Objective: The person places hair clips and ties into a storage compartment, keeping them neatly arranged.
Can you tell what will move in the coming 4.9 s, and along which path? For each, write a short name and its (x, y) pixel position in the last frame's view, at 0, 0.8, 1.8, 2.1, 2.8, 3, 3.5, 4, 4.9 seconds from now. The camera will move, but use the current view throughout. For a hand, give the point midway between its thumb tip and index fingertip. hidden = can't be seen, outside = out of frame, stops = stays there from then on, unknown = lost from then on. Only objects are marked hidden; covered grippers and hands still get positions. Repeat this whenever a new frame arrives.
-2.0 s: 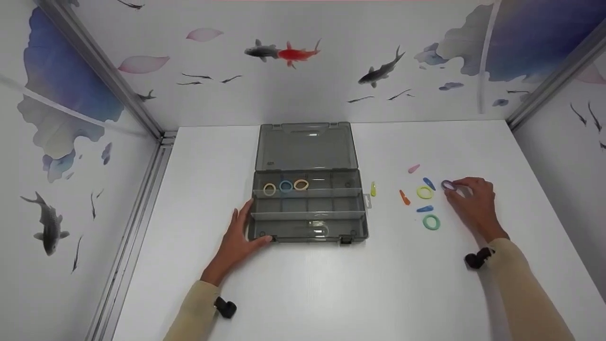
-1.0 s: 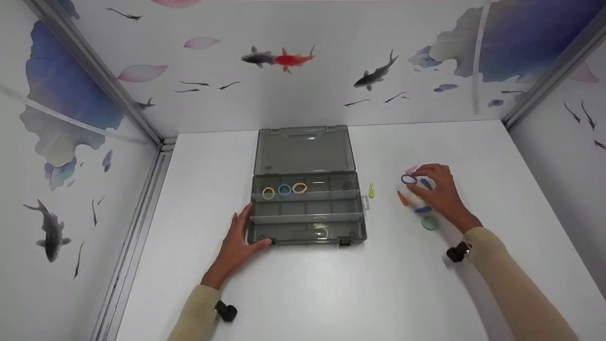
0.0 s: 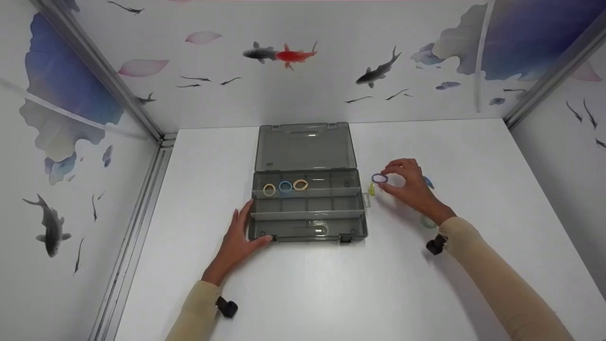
purple hair tie: (380, 178) (361, 177) (348, 175) (348, 182) stops
right hand: (384, 182) (365, 181) (352, 178) (353, 178) (371, 181) (381, 182) (381, 192) (376, 189) (376, 188)

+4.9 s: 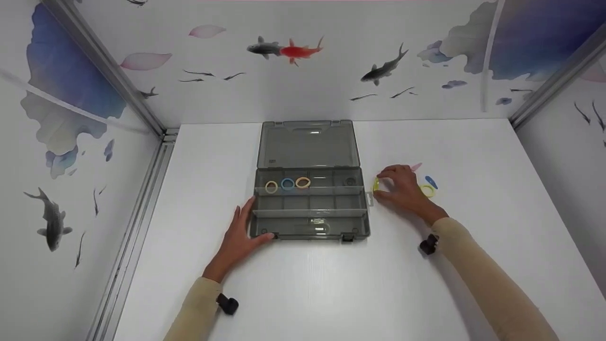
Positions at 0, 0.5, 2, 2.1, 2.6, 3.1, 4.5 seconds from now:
yellow hair clip: (376, 187) (379, 187) (334, 195) (330, 195) (314, 196) (297, 198) (286, 201)
right hand: (379, 187) (383, 188) (337, 197) (334, 197) (317, 199) (301, 200) (285, 198)

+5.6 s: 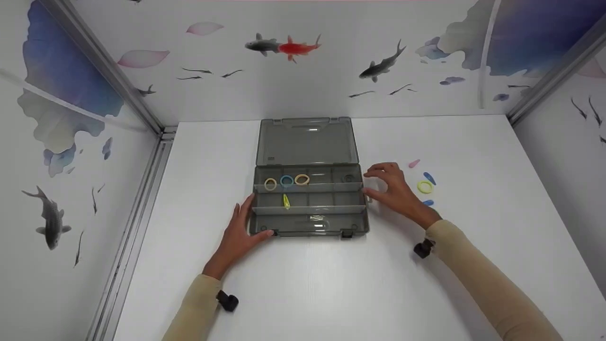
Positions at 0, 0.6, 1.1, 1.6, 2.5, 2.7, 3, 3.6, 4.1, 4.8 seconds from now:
orange hair clip: (405, 192) (405, 192) (405, 192) (406, 192) (404, 190) (403, 187) (395, 185) (377, 187) (361, 188) (339, 191)
right hand: (367, 185) (400, 186) (411, 194) (410, 193) (407, 189) (405, 186) (398, 186) (379, 187) (363, 188) (342, 190)

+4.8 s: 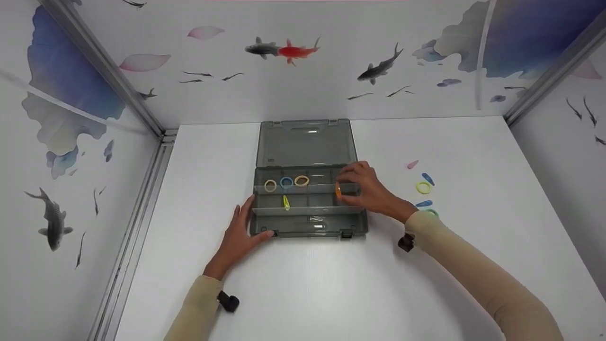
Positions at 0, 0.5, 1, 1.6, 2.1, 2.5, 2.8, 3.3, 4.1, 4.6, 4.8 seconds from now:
orange hair clip: (338, 191) (320, 195) (307, 198) (299, 197) (298, 198) (303, 201) stops
right hand: (342, 191) (324, 195) (311, 197) (303, 197) (301, 197) (302, 196) (313, 193) (342, 188) (393, 185) (416, 193) (421, 193)

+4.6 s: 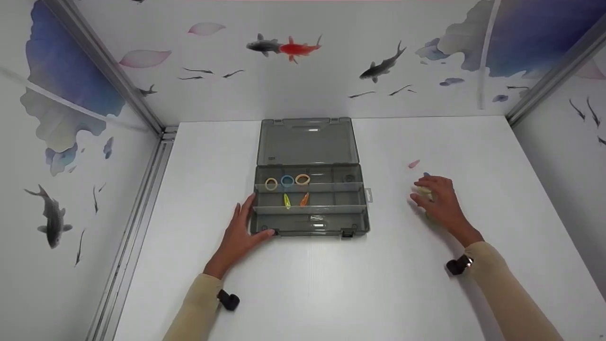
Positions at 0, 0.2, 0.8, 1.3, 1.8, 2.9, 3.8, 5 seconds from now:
yellow hair tie: (423, 189) (423, 189) (423, 189) (426, 187) (426, 187) (404, 174) (366, 171) (333, 174)
right hand: (417, 192) (422, 193) (429, 189) (428, 189) (428, 190) (406, 176) (369, 174) (337, 177)

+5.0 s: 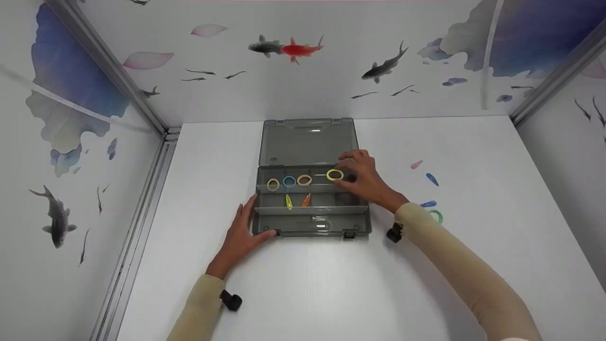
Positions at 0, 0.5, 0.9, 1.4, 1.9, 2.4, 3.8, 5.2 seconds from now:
right hand: (338, 178) (336, 176) (335, 176) (337, 176) (347, 175) (373, 176) (427, 204) (434, 216)

